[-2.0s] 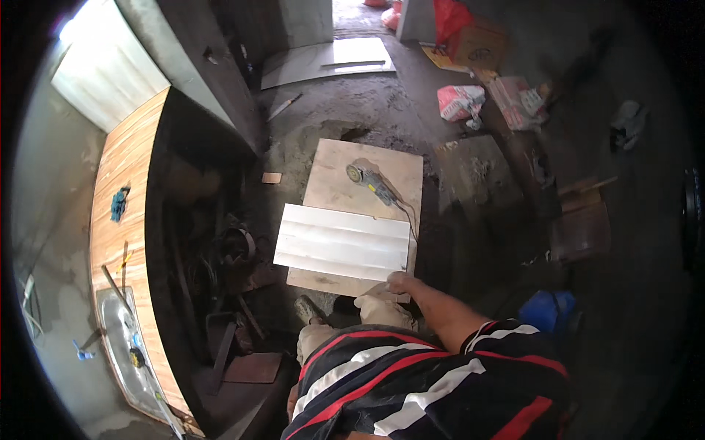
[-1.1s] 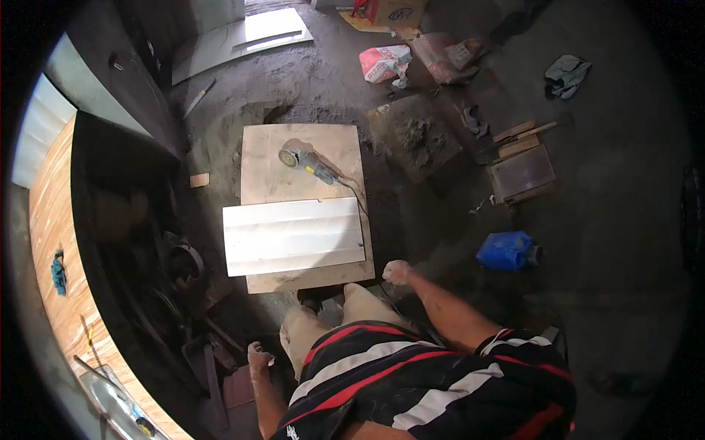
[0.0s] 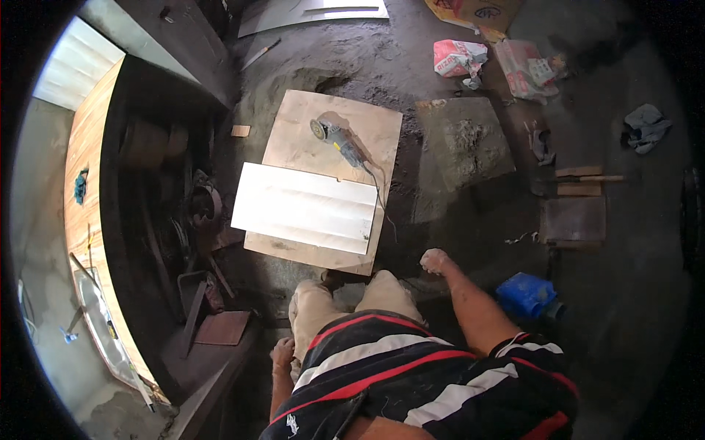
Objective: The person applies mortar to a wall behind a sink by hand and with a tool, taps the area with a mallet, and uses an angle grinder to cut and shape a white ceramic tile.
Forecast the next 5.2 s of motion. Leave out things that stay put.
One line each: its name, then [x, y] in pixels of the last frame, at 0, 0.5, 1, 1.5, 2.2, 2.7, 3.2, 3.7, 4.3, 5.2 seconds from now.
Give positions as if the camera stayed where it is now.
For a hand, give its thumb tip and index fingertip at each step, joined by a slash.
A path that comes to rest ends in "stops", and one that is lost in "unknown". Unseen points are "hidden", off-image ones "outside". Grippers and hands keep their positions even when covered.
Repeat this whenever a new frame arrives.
gray angle grinder: [338, 142] [338, 142] [338, 142] [337, 138] [379, 163] [395, 169] [394, 164] [387, 169] [374, 168] [381, 164]
left hand: [294, 342]/[294, 337] [272, 314]/[272, 311] [329, 360]/[330, 362] [328, 320]/[325, 319] [394, 173]/[396, 177] [412, 196]/[410, 192] [409, 188]/[402, 183] [402, 194]/[397, 193] [392, 188]/[392, 181] [403, 183]/[398, 178]
right hand: [420, 265]/[423, 270] [403, 263]/[405, 265] [359, 167]/[368, 160] [344, 157]/[353, 145] [409, 180]/[404, 180] [407, 171]/[397, 174] [406, 166]/[394, 171] [400, 166]/[389, 171] [394, 165]/[383, 170] [396, 159]/[387, 166]

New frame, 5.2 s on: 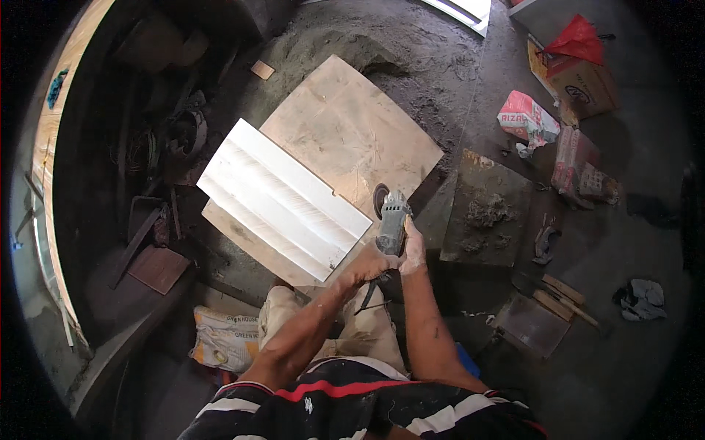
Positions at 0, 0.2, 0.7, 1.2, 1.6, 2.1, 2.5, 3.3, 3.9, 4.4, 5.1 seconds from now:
gray angle grinder: [391, 225] [390, 220] [386, 210] [394, 217] [399, 207] [386, 186] [365, 175] [353, 176] [350, 176] stops
white ribbed ceramic tile: [283, 200] [283, 200] [283, 200] [281, 197] [242, 191] [236, 218] [235, 219] [243, 220] stops
left hand: [402, 260]/[400, 246] [399, 258]/[396, 243] [277, 180]/[263, 178] [225, 165]/[219, 167] [192, 189]/[197, 188] [159, 242]/[158, 219] [167, 248]/[164, 230] [181, 262]/[170, 246] stops
right hand: [410, 215]/[395, 215] [409, 213]/[394, 213] [378, 211]/[381, 208] [384, 222]/[388, 221] [389, 210]/[395, 205] [374, 193]/[381, 184] [356, 188]/[372, 175] [347, 191]/[363, 182] [345, 192]/[357, 179] stops

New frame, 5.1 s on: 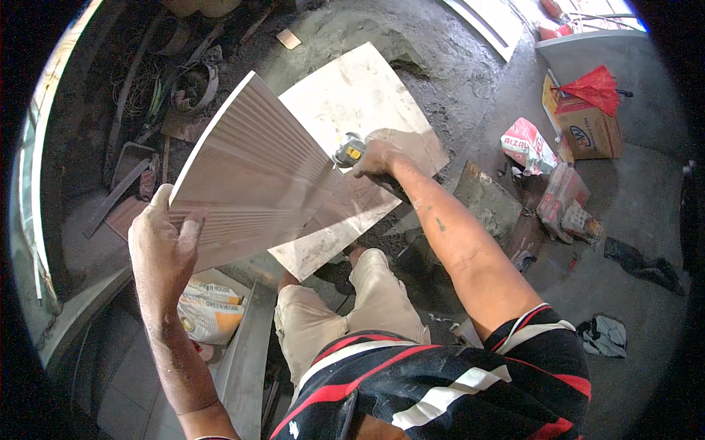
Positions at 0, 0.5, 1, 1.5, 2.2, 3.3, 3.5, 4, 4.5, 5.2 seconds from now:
gray angle grinder: [363, 161] [362, 159] [361, 158] [361, 158] [363, 157] [361, 158] [360, 157] [359, 155] [360, 155] [380, 151]
white ribbed ceramic tile: [261, 181] [259, 179] [259, 180] [259, 181] [257, 179] [256, 179] [256, 179] [256, 178] [254, 178] [233, 168]
left hand: [192, 220]/[183, 197] [191, 215]/[182, 194] [192, 215]/[183, 194] [188, 217]/[179, 196] [188, 214]/[179, 193] [190, 211]/[178, 193] [190, 210]/[178, 192] [189, 209]/[178, 191] [188, 208]/[175, 191] [159, 163]/[158, 149]
right hand: [358, 175]/[371, 163] [357, 175]/[369, 162] [358, 173]/[369, 163] [358, 172]/[369, 161] [359, 172]/[371, 164] [358, 172]/[369, 164] [355, 174]/[367, 164] [355, 172]/[365, 162] [356, 170]/[366, 159] [369, 161]/[380, 152]

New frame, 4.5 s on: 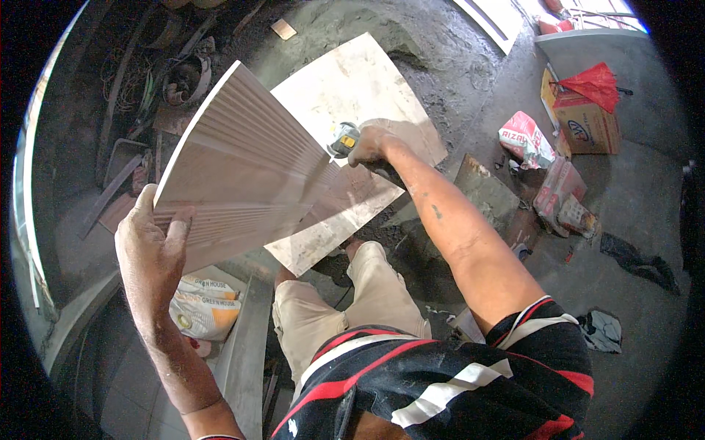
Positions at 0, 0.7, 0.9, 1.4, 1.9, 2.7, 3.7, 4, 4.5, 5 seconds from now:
gray angle grinder: [358, 148] [379, 144] [399, 158] [403, 183] [377, 159] [367, 163] stops
white ribbed ceramic tile: [249, 177] [227, 165] [228, 163] [231, 160] [258, 158] [275, 174] stops
left hand: [179, 212]/[165, 194] [148, 163]/[148, 148] [145, 138]/[143, 135] [142, 127]/[133, 125] [164, 172]/[154, 165] [182, 198]/[171, 188] [182, 202]/[171, 190] [183, 203]/[172, 190] [185, 200]/[172, 188] [183, 197]/[170, 188]
right hand: [354, 165]/[364, 153] [368, 155]/[379, 145] [388, 164]/[396, 159] [392, 187]/[395, 185] [366, 168]/[378, 166] [360, 174]/[370, 171] [358, 175]/[368, 169] stops

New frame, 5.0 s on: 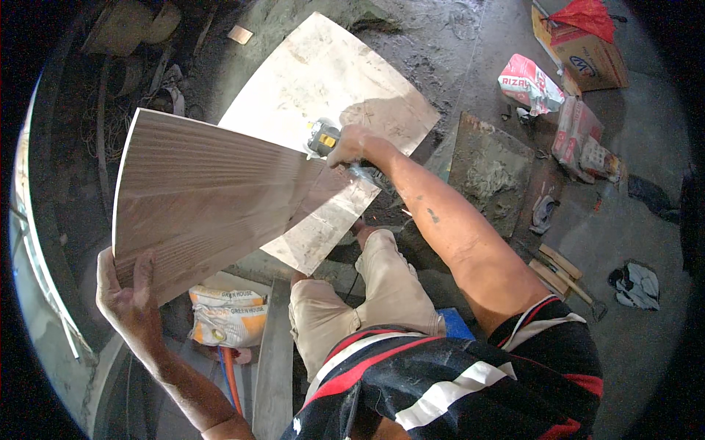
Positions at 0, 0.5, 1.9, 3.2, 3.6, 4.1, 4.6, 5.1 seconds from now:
gray angle grinder: [337, 147] [395, 144] [337, 145] [330, 148] stops
white ribbed ceramic tile: [215, 202] [211, 177] [205, 214] [213, 221] stops
left hand: [141, 253]/[130, 248] [119, 167]/[115, 168] [135, 261]/[128, 263] [146, 275]/[138, 274] stops
right hand: [332, 166]/[345, 152] [384, 152]/[388, 150] [329, 159]/[345, 152] stops

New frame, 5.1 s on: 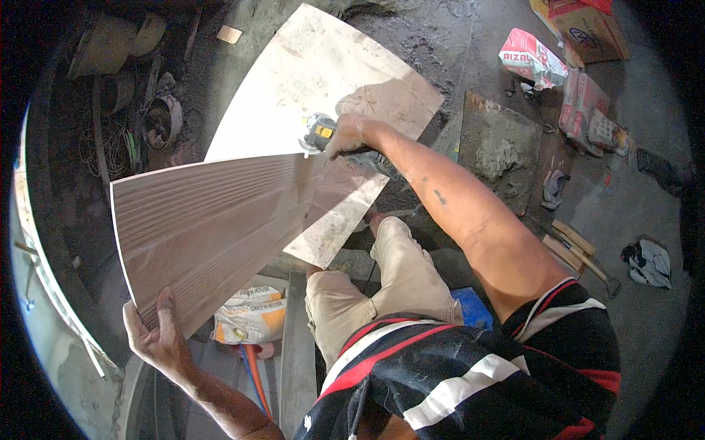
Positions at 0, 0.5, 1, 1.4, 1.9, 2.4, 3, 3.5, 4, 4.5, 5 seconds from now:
gray angle grinder: [334, 139] [332, 140] [332, 140] [331, 137] [331, 141] [362, 128] [403, 160] [366, 140] [358, 144] [349, 146] [346, 150]
white ribbed ceramic tile: [220, 231] [219, 230] [219, 229] [219, 230] [218, 229] [211, 198] [214, 190] [211, 209] [236, 238] [243, 240] [244, 240]
left hand: [162, 293]/[152, 291] [162, 294]/[151, 291] [161, 293]/[150, 291] [161, 292]/[151, 293] [161, 290]/[151, 290] [121, 212]/[116, 217] [127, 196]/[122, 202] [127, 240]/[122, 234] [175, 293]/[164, 292] [185, 299]/[172, 297] [188, 300]/[176, 299]
right hand: [333, 157]/[346, 143] [330, 158]/[344, 145] [332, 159]/[344, 144] [330, 155]/[344, 140] [332, 158]/[343, 144] [350, 140]/[362, 127] [388, 165]/[396, 162] [350, 151]/[358, 147] [352, 158]/[363, 147] [345, 163]/[358, 152] [343, 167]/[356, 153]

